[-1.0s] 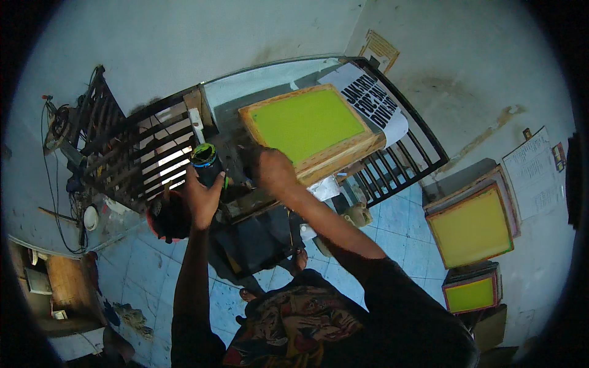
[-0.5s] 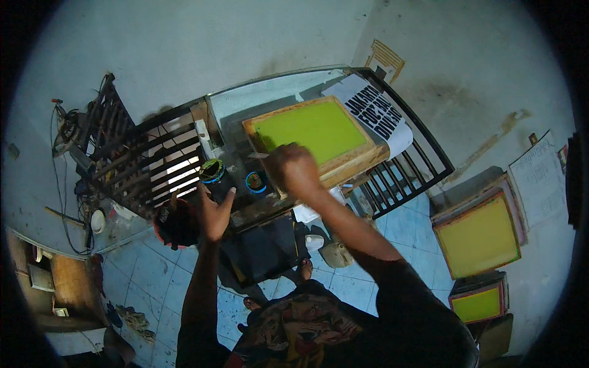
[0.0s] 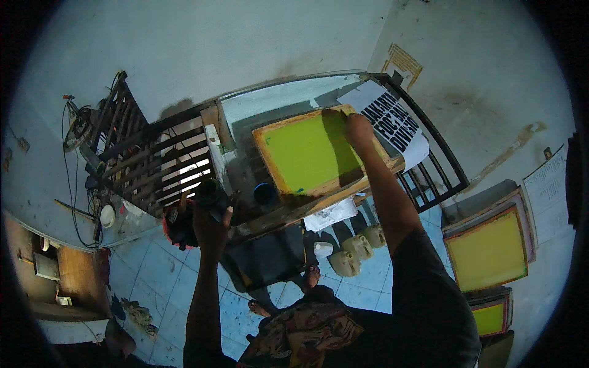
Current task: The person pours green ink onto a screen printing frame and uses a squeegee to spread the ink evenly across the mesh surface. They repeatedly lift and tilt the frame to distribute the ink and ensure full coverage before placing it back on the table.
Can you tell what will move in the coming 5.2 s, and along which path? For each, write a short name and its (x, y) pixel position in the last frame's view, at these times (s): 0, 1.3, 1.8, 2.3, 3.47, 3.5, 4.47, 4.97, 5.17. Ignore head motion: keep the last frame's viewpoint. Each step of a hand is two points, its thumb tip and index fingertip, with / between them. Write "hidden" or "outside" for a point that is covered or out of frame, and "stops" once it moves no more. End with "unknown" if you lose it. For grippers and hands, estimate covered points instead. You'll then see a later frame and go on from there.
wooden screen printing frame with green mesh: (311, 154) (311, 154) (311, 154) (325, 150) (264, 238) (237, 262) outside outside outside
black jar of green ink: (212, 198) (234, 130) (227, 128) (242, 125) hidden hidden hidden hidden hidden
small pink card squeegee: (345, 115) (383, 157) (393, 149) (376, 143) (426, 187) (416, 197) (106, 312) (125, 333) hidden
left hand: (230, 209)/(213, 193) (245, 140)/(232, 126) (239, 138)/(231, 127) (266, 157)/(268, 157) (154, 277)/(162, 254) (145, 291)/(151, 270) outside unknown
right hand: (348, 124)/(351, 124) (384, 165)/(382, 163) (396, 156)/(393, 154) (381, 146)/(379, 149) (431, 190)/(416, 159) (423, 202)/(406, 168) (106, 311)/(104, 313) (124, 329)/(125, 331) (133, 310)/(134, 310)

